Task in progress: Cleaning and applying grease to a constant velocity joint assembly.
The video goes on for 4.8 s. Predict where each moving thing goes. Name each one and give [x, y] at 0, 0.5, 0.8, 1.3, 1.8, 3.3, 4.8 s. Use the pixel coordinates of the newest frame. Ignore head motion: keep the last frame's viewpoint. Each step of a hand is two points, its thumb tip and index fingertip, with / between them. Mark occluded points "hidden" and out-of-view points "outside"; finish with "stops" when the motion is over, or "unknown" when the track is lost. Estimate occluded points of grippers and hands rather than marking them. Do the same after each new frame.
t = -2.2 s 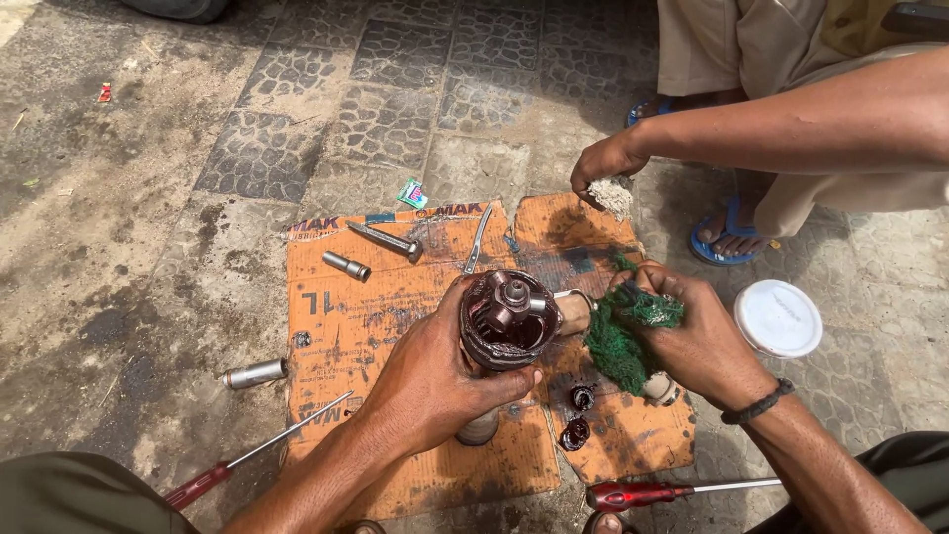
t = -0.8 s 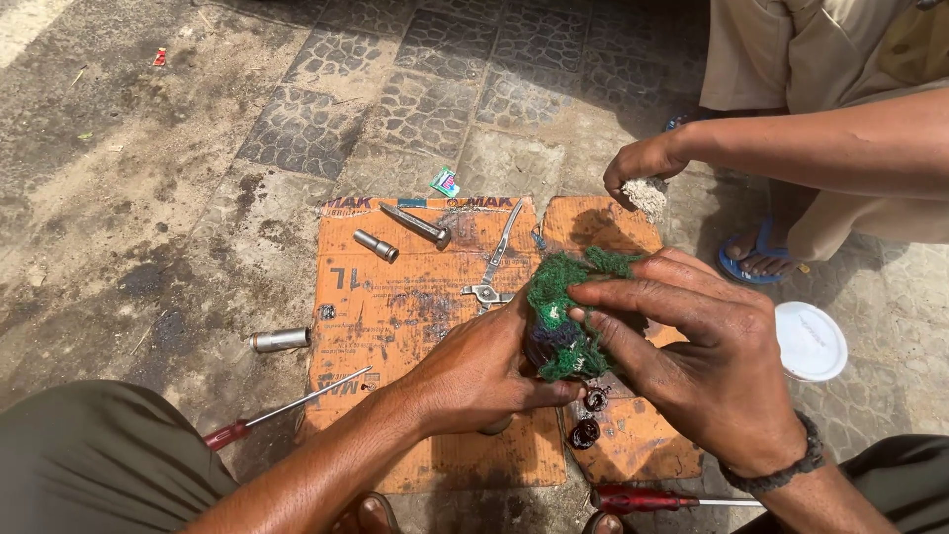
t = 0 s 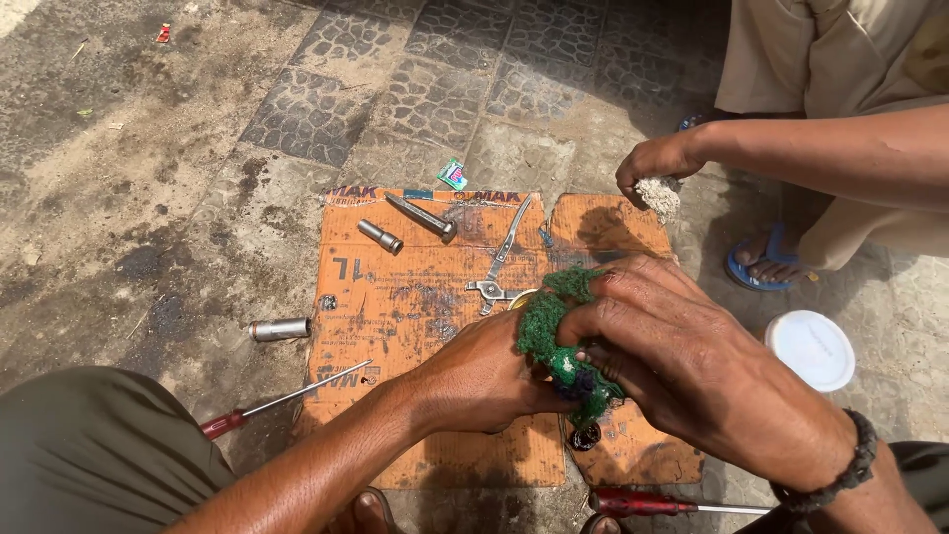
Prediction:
greasy CV joint axle with tripod and rubber boot: [581, 346] [599, 346] [593, 349] [583, 353] [572, 358] [591, 355] [580, 317]
green cotton waste rag: [565, 344] [715, 259] [591, 351] [657, 401] [627, 364] [639, 350] [708, 288]
left hand: [581, 409]/[578, 361] [591, 420]/[581, 311] [590, 420]/[592, 333] [610, 456]/[614, 381] [606, 437]/[602, 341] [600, 430]/[600, 308] [574, 394]/[565, 280]
right hand: [590, 379]/[563, 339] [725, 257]/[702, 222] [616, 386]/[574, 320] [667, 426]/[604, 379] [637, 410]/[590, 354] [660, 376]/[634, 318] [703, 297]/[708, 248]

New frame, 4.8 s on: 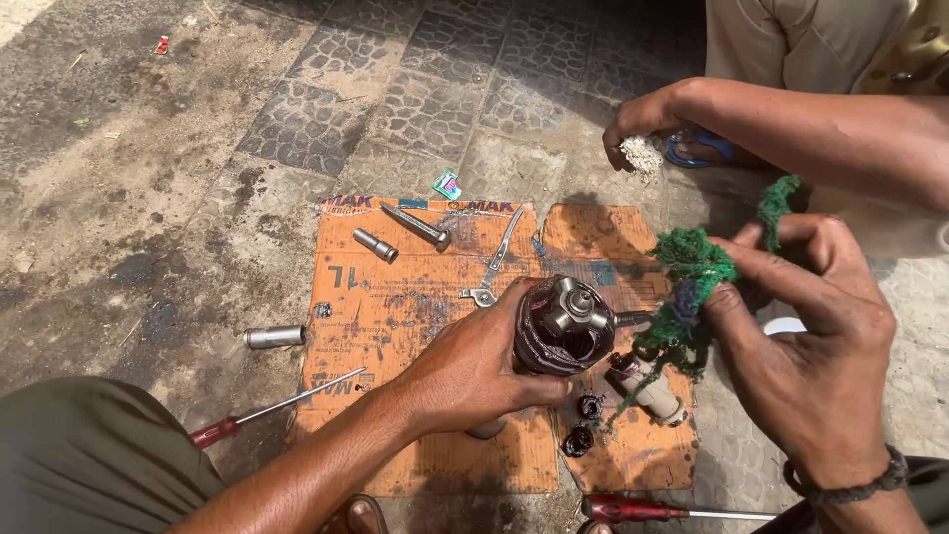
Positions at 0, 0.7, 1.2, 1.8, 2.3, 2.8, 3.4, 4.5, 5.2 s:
greasy CV joint axle with tripod and rubber boot: [565, 323] [565, 324] [610, 410] [561, 363] [568, 361] [554, 323] [560, 339] [560, 335] [548, 317]
green cotton waste rag: [687, 294] [724, 299] [613, 319] [652, 419] [625, 381] [625, 471] [654, 336] [628, 327] [678, 348]
left hand: [560, 399]/[551, 288] [574, 409]/[553, 290] [606, 484]/[610, 385] [562, 438]/[572, 341] [572, 432]/[572, 340] [568, 400]/[556, 303] [586, 418]/[562, 296] [589, 413]/[562, 297] [572, 389]/[548, 298]
right hand: [683, 303]/[687, 255] [734, 290]/[739, 237] [633, 332]/[611, 301] [626, 384]/[620, 364] [607, 334]/[613, 328] [623, 388]/[621, 412] [676, 302]/[661, 283] [641, 302]/[626, 275] [712, 294]/[686, 274]

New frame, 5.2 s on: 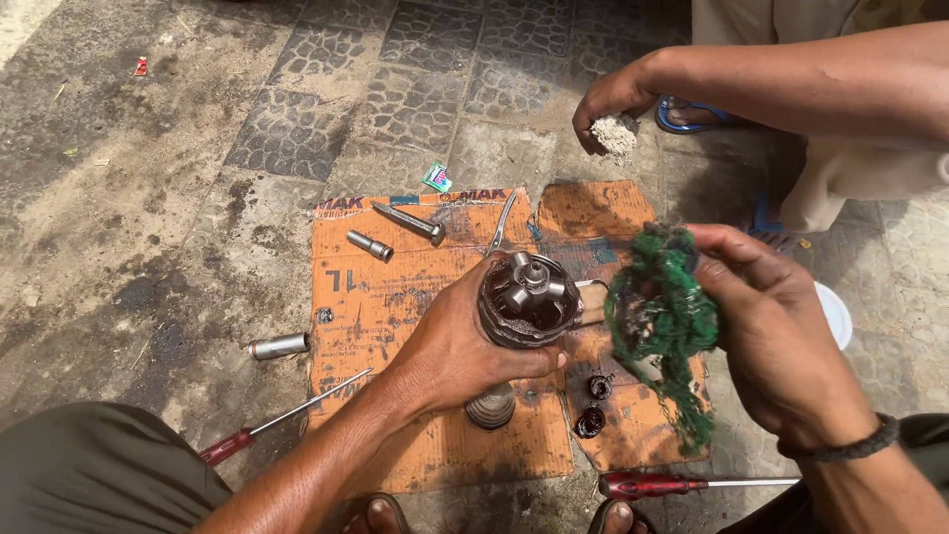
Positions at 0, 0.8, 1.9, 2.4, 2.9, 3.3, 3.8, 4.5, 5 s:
greasy CV joint axle with tripod and rubber boot: [528, 298] [507, 275] [513, 281] [554, 325] [562, 338] [563, 350] [563, 335] [576, 362] [575, 357]
green cotton waste rag: [661, 314] [571, 377] [597, 359] [647, 270] [621, 297] [624, 386] [689, 380] [644, 345] [606, 391]
left hand: [557, 367]/[528, 278] [546, 333]/[509, 268] [546, 342]/[518, 273] [583, 397]/[553, 285] [578, 406]/[566, 300] [575, 416]/[565, 295] [588, 411]/[560, 291] [592, 435]/[579, 313] [585, 436]/[580, 312]
right hand: [690, 257]/[664, 239] [573, 342]/[552, 304] [596, 314]/[582, 291] [684, 272]/[686, 240] [644, 382]/[602, 327] [636, 363]/[614, 349] [727, 338]/[681, 329] [635, 385]/[642, 345] [630, 428]/[621, 368]

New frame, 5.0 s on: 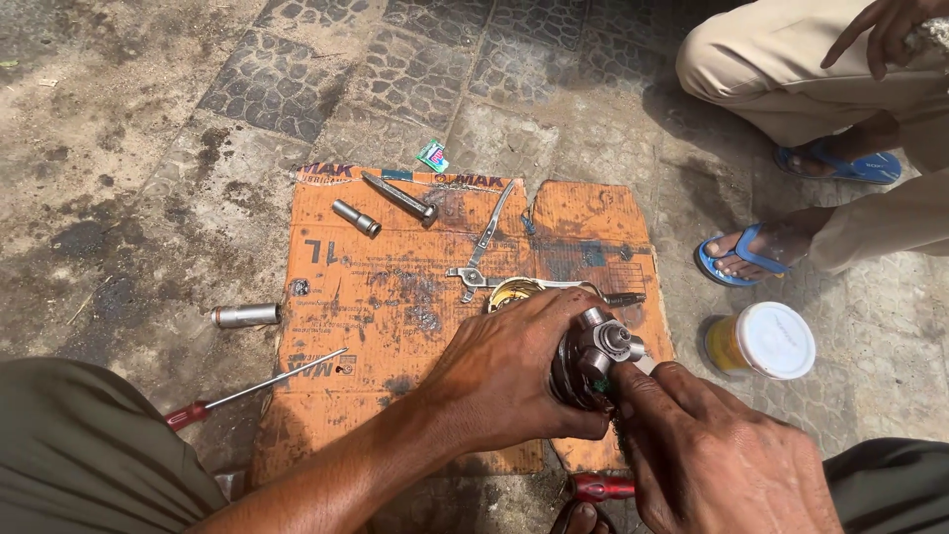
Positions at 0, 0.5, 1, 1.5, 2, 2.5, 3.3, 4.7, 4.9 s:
greasy CV joint axle with tripod and rubber boot: [596, 359] [568, 308] [590, 327] [575, 344] [586, 347] [585, 317] [600, 333] [566, 312] [573, 327]
green cotton waste rag: [611, 395] [720, 401] [668, 350] [704, 352] [631, 365] [598, 371] [658, 348] [656, 397] [668, 373]
left hand: [600, 441]/[604, 313] [596, 381]/[566, 267] [593, 400]/[562, 268] [599, 413]/[575, 289] [593, 416]/[582, 288] [587, 388]/[574, 274] [636, 403]/[587, 268] [592, 380]/[563, 270] [589, 389]/[567, 280]
right hand: [633, 434]/[628, 373] [748, 361]/[707, 363] [741, 329]/[697, 321] [732, 343]/[714, 304] [633, 399]/[626, 344] [612, 395]/[598, 370] [717, 344]/[672, 317] [668, 360]/[635, 390] [735, 367]/[702, 338]

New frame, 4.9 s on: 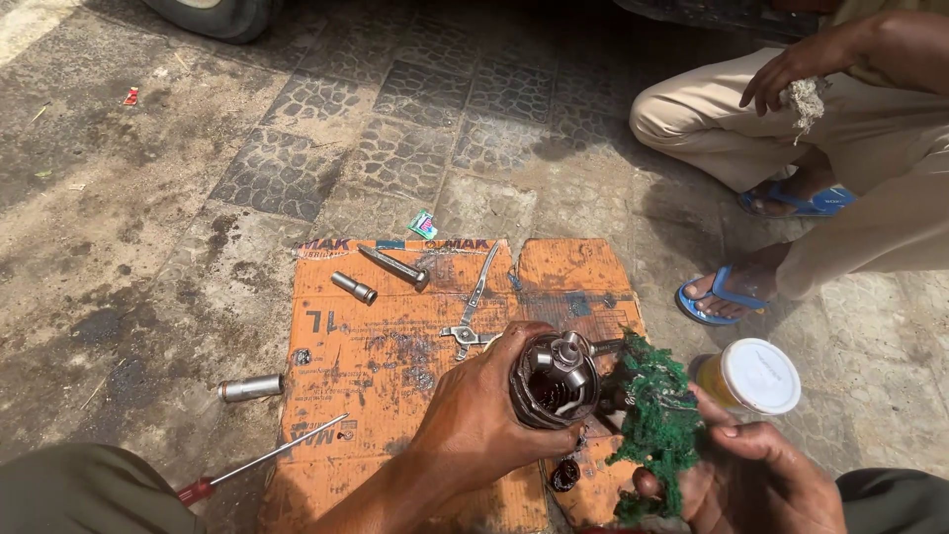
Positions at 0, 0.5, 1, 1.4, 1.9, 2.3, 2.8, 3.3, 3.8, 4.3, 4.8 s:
greasy CV joint axle with tripod and rubber boot: [555, 378] [560, 383] [563, 414] [561, 383] [572, 401] [572, 403] [583, 380] [537, 342] [570, 368] [573, 363] [560, 374]
green cotton waste rag: [654, 418] [617, 392] [607, 447] [574, 431] [627, 452] [592, 438] [618, 415] [715, 426] [690, 413] [673, 407] [673, 410]
left hand: [572, 439]/[547, 333] [575, 458]/[556, 339] [559, 488]/[571, 370] [573, 458]/[559, 341] [580, 476]/[575, 353] [582, 475]/[566, 353] [590, 461]/[558, 332] [573, 397]/[526, 308] [591, 434]/[565, 319] [605, 432]/[571, 316] [585, 445]/[569, 339]
right hand: [714, 409]/[682, 382] [634, 434]/[642, 385] [637, 507]/[603, 437] [623, 478]/[577, 421] [676, 470]/[669, 441] [601, 448]/[602, 410] [639, 416]/[629, 404] [763, 437]/[720, 389] [739, 425]/[717, 371] [727, 414]/[694, 384] [720, 412]/[696, 370]

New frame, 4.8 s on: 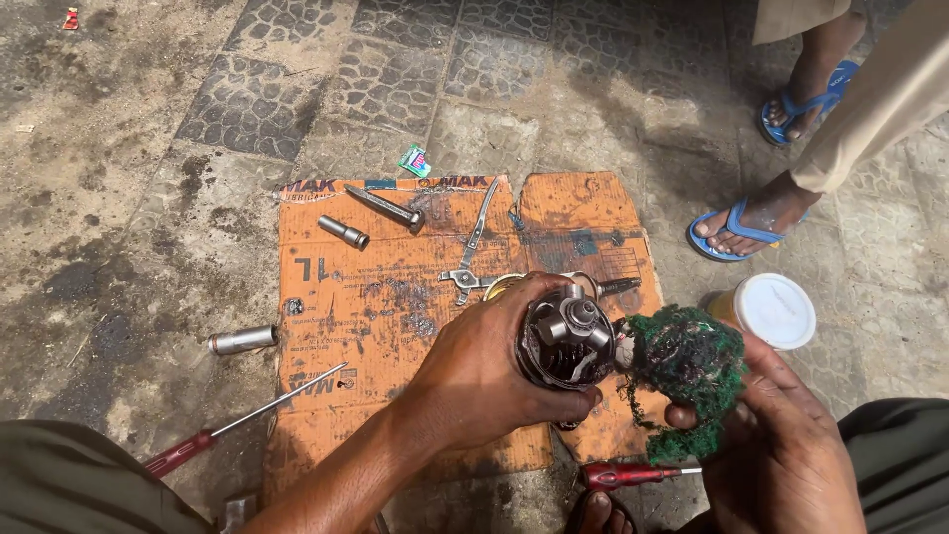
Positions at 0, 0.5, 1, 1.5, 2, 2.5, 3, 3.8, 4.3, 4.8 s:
greasy CV joint axle with tripod and rubber boot: [566, 338] [584, 321] [592, 325] [594, 319] [598, 318] [586, 316] [614, 368] [626, 358] [616, 350] [578, 308]
green cotton waste rag: [687, 368] [600, 353] [627, 357] [609, 352] [606, 340] [601, 359] [627, 416] [628, 387] [653, 388] hidden
left hand: [596, 416]/[576, 298] [608, 393]/[569, 278] [604, 406]/[578, 284] [608, 406]/[582, 275] [631, 394]/[585, 276] [603, 407]/[580, 276] [608, 449]/[616, 320] [626, 432]/[616, 301] [621, 426]/[618, 292] [604, 374]/[570, 271]
right hand: [739, 371]/[711, 324] [596, 364]/[609, 335] [589, 351]/[602, 332] [631, 382]/[643, 355] [628, 396]/[609, 333] [709, 426]/[666, 351] [694, 445]/[643, 387] [638, 392]/[640, 389] [692, 393]/[677, 378] unknown

